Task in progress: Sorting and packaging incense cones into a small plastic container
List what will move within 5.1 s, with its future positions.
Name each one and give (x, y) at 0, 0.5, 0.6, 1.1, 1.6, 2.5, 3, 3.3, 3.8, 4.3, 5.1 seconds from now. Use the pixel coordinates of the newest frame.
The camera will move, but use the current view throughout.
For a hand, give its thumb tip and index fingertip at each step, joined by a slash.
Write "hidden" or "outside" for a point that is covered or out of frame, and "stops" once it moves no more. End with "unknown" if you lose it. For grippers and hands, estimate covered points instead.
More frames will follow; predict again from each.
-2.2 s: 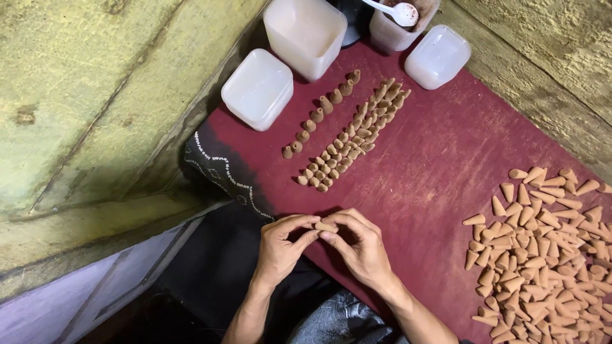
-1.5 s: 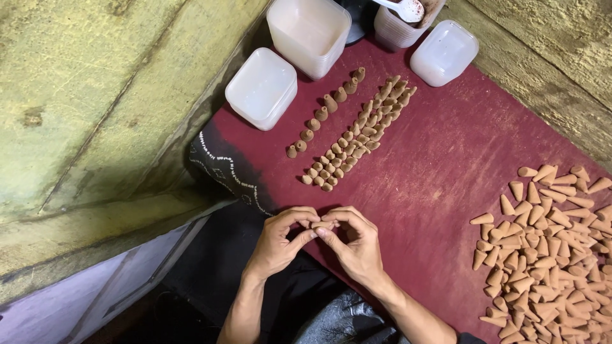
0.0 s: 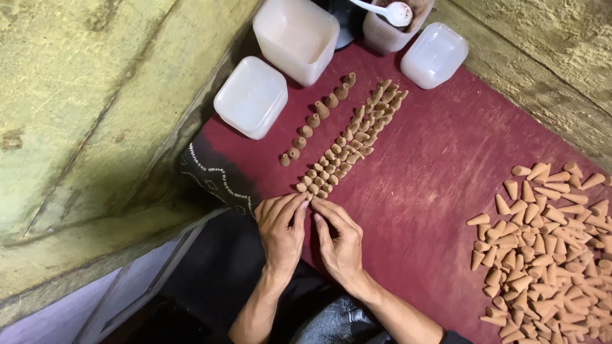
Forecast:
small tan incense cone: hidden hidden hidden hidden hidden hidden (594, 276) (581, 302) (470, 262) (354, 227) (320, 207)
left hand: (307, 200)/(307, 194) (306, 200)/(305, 194) (307, 201)/(305, 195) (335, 225)/(329, 225) (522, 280)/(534, 275) outside/(600, 257) outside outside (485, 271)/(494, 267) (351, 248)/(357, 229) (312, 222)/(308, 208)
right hand: (316, 214)/(310, 201) (318, 216)/(314, 204) (320, 216)/(315, 203) (356, 228)/(355, 220) (495, 282)/(503, 275) (581, 264)/(580, 257) (608, 303)/outside (600, 319)/(606, 313) (481, 277)/(487, 268) (361, 236)/(362, 227) (322, 215)/(325, 206)

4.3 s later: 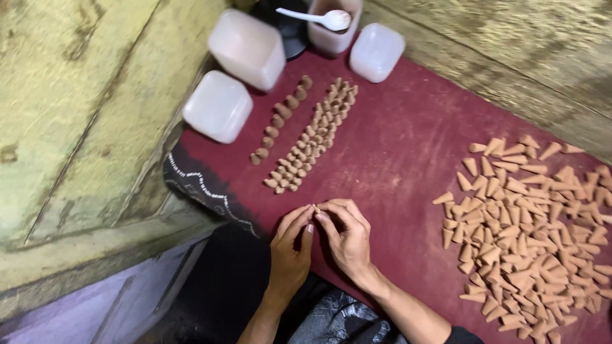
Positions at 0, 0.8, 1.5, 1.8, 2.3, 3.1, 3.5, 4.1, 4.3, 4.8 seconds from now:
small tan incense cone: (317, 209) (288, 196) stops
left hand: (308, 225)/(313, 207) (275, 207)/(271, 195) (278, 206)/(273, 194) (279, 204)/(273, 193) (283, 206)/(276, 195) (283, 207)/(277, 196) (285, 206)/(279, 198) (440, 233)/(441, 228) (465, 245)/(468, 239) (369, 220)/(370, 218)
right hand: (318, 214)/(318, 205) (285, 201)/(288, 192) (286, 197)/(292, 196) (288, 196)/(292, 199) (285, 198)/(294, 199) (286, 195)/(293, 200) (293, 200)/(299, 201) (432, 243)/(436, 242) (463, 250)/(465, 248) (388, 220)/(388, 215)

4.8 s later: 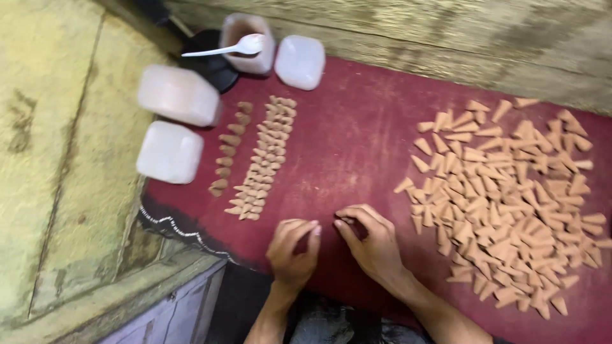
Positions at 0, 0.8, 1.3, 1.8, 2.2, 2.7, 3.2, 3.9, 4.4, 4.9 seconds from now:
small tan incense cone: hidden hidden hidden hidden hidden hidden hidden hidden (562, 215) (446, 236)
left hand: (315, 226)/(315, 224) (210, 191)/(226, 156) (216, 190)/(227, 152) (217, 188)/(224, 152) (268, 201)/(255, 176) (438, 214)/(442, 204) (550, 195)/(553, 185) (531, 194)/(517, 182) (526, 224)/(540, 213) (430, 238)/(433, 230)
right hand: (337, 221)/(337, 216) (272, 181)/(279, 166) (270, 179)/(277, 166) (273, 180)/(276, 170) (310, 195)/(309, 185) (451, 217)/(455, 210) (543, 200)/(541, 195) (527, 184)/(538, 181) (541, 224)/(545, 217) (434, 240)/(432, 231)

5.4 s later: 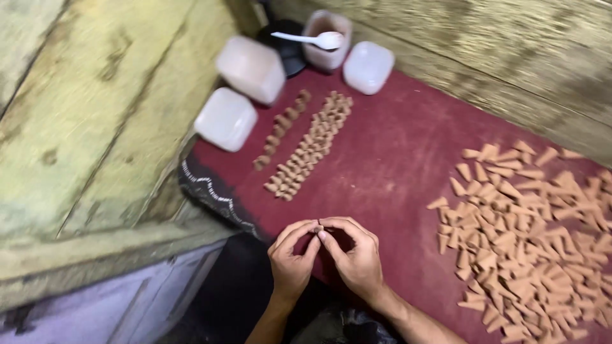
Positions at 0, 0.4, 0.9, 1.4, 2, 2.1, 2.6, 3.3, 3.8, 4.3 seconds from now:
small tan incense cone: (318, 228) (259, 210) (259, 196) (263, 192) (265, 192) stops
left hand: (318, 232)/(317, 224) (254, 215)/(251, 208) (250, 197)/(247, 190) (253, 192)/(252, 185) (254, 190)/(254, 184) (255, 190)/(254, 184) (257, 191)/(252, 184) (285, 204)/(281, 206) (512, 262)/(517, 242) (545, 282)/(550, 248)
right hand: (321, 232)/(320, 224) (260, 226)/(252, 209) (260, 222)/(256, 199) (259, 220)/(261, 192) (260, 217)/(264, 192) (261, 217)/(264, 192) (262, 218)/(267, 191) (322, 227)/(322, 208) (527, 269)/(542, 261) (554, 289)/(568, 282)

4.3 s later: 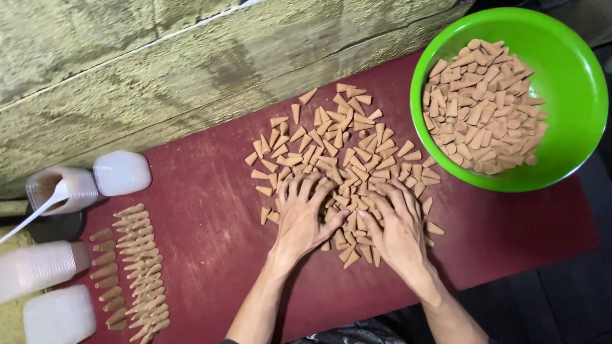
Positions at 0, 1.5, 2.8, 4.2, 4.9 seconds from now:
small tan incense cone: hidden hidden (261, 281) (150, 340) (152, 340)
left hand: (347, 216)/(334, 186) (336, 218)/(342, 204) (236, 305)/(234, 296) outside outside
right hand: (360, 212)/(368, 194) (367, 219)/(359, 210) (256, 294)/(253, 285) outside outside

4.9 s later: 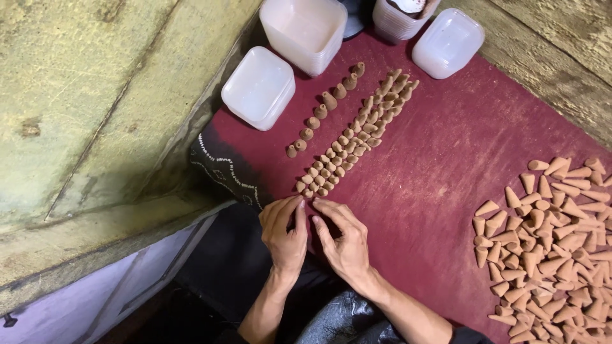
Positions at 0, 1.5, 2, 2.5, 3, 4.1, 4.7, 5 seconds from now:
small tan incense cone: hidden hidden hidden (607, 340) (541, 319) (315, 214) (313, 202) (315, 201)
left hand: (301, 199)/(300, 198) (571, 315)/(564, 306) (568, 312)/(550, 300) (588, 337)/(601, 326) (524, 314)/(524, 305) (314, 216)/(311, 212) (312, 206)/(310, 203) (313, 205)/(311, 204)
right hand: (314, 216)/(312, 204) (562, 314)/(565, 307) (577, 320)/(572, 311) (584, 340)/(594, 330) (519, 314)/(520, 304) (321, 218)/(316, 213) (321, 212)/(316, 204) (321, 213)/(319, 203)

